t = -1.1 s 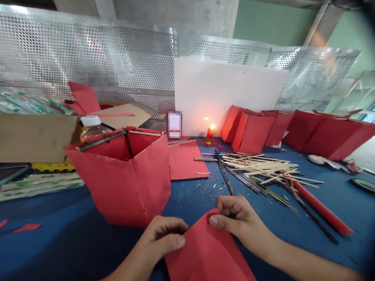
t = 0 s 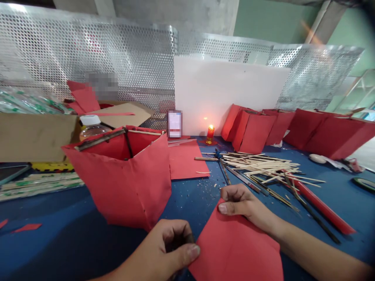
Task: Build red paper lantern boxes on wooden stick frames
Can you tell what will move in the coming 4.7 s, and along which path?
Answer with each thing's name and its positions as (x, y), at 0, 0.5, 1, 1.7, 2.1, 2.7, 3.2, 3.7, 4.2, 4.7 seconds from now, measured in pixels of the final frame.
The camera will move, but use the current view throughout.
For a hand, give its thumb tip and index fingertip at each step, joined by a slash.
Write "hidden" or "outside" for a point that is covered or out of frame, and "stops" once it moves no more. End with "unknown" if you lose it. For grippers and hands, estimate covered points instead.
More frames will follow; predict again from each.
small red paper sheet: (236, 248) (236, 250) (211, 267) (219, 268) (217, 265) (216, 264) (216, 260) (219, 267) (226, 271) (226, 268)
left hand: (209, 246)/(183, 254) (210, 251)/(180, 266) (201, 240)/(185, 261) (194, 243)/(191, 243) (188, 232)/(193, 242) (188, 256)/(188, 251) (186, 266)/(186, 253) (182, 261)/(180, 264) (191, 243)/(195, 245) (194, 230)/(199, 238)
right hand: (216, 207)/(231, 211) (212, 209)/(226, 215) (198, 246)/(204, 239) (203, 243)/(196, 240) (209, 231)/(203, 236) (216, 243)/(219, 246) (234, 239)/(234, 244) (232, 228)/(223, 230) (223, 217)/(221, 226) (234, 221)/(237, 235)

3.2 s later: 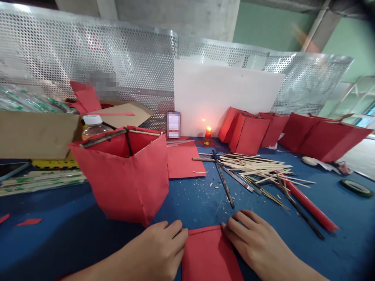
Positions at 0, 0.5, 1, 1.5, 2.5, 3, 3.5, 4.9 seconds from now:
small red paper sheet: (210, 254) (212, 260) (218, 263) (217, 256) hidden hidden (196, 243) (188, 264)
yellow utility knife: (271, 197) (271, 197) (271, 197) (271, 197) (271, 197) (271, 197) (271, 197) (256, 210)
left hand: (181, 259)/(181, 248) (177, 254)/(176, 257) (186, 237)/(190, 239) (189, 224)/(193, 231) unknown
right hand: (227, 235)/(227, 240) (225, 225)/(217, 226) (217, 213)/(214, 222) (226, 215)/(228, 229) unknown

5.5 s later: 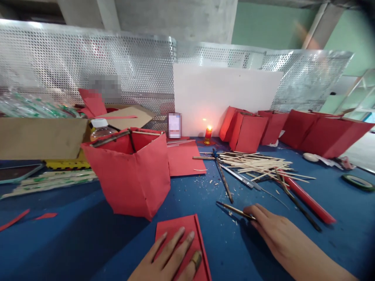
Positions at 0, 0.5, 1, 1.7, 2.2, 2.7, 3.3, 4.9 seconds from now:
small red paper sheet: (180, 246) (182, 244) (179, 237) (181, 232) (180, 228) (180, 228) (181, 228) (182, 235)
yellow utility knife: (240, 212) (239, 218) (241, 218) (263, 273) (251, 274) (239, 274) (239, 273) (234, 264)
left hand: (187, 271)/(200, 253) (190, 265)/(197, 245) outside/(215, 279) (208, 273)/(211, 270) (212, 268)/(213, 270) (211, 268)/(212, 272) (210, 266)/(210, 277) outside
right hand: (257, 219)/(243, 218) (263, 232)/(248, 235) (264, 233)/(240, 215) (285, 277)/(258, 261) unknown

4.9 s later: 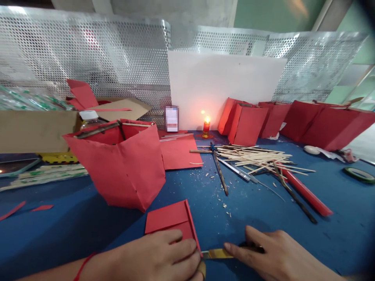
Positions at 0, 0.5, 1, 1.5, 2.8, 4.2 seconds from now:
yellow utility knife: (226, 253) (225, 250) (225, 252) (224, 249) (214, 221) (213, 219)
left hand: outside/(204, 274) (185, 269)/(205, 255) outside/(200, 251) outside/(203, 250) outside/(198, 255) (175, 266)/(197, 246)
right hand: (242, 258)/(222, 243) (246, 248)/(218, 242) (250, 248)/(222, 242) (246, 254)/(221, 240) (238, 221)/(209, 215) (234, 219)/(208, 214)

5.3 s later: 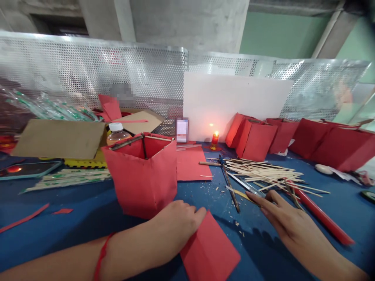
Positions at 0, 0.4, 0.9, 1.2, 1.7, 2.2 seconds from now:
small red paper sheet: (210, 250) (211, 240) (213, 236) stops
yellow utility knife: (247, 197) (251, 209) (228, 276) (220, 265) (218, 265) (215, 269)
left hand: (183, 230)/(198, 219) (185, 227)/(194, 233) (193, 249)/(198, 255) (197, 253)/(198, 256) (196, 255)/(197, 254) (195, 257)/(200, 255)
right hand: (266, 206)/(247, 190) (272, 222)/(249, 204) (262, 270)/(225, 261) (258, 274)/(214, 253) (253, 269)/(212, 252) (241, 278)/(217, 259)

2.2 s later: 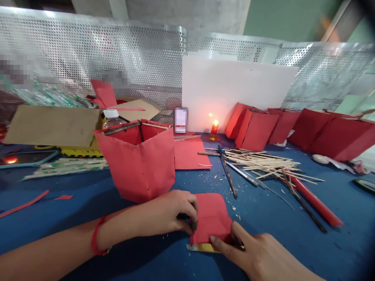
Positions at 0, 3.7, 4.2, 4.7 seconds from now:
small red paper sheet: (210, 219) (216, 209) stops
yellow utility knife: (212, 247) (215, 225) (215, 226) (214, 220)
right hand: (236, 255)/(214, 239) (236, 234)/(213, 220) (239, 236)/(213, 220) (231, 229)/(215, 222)

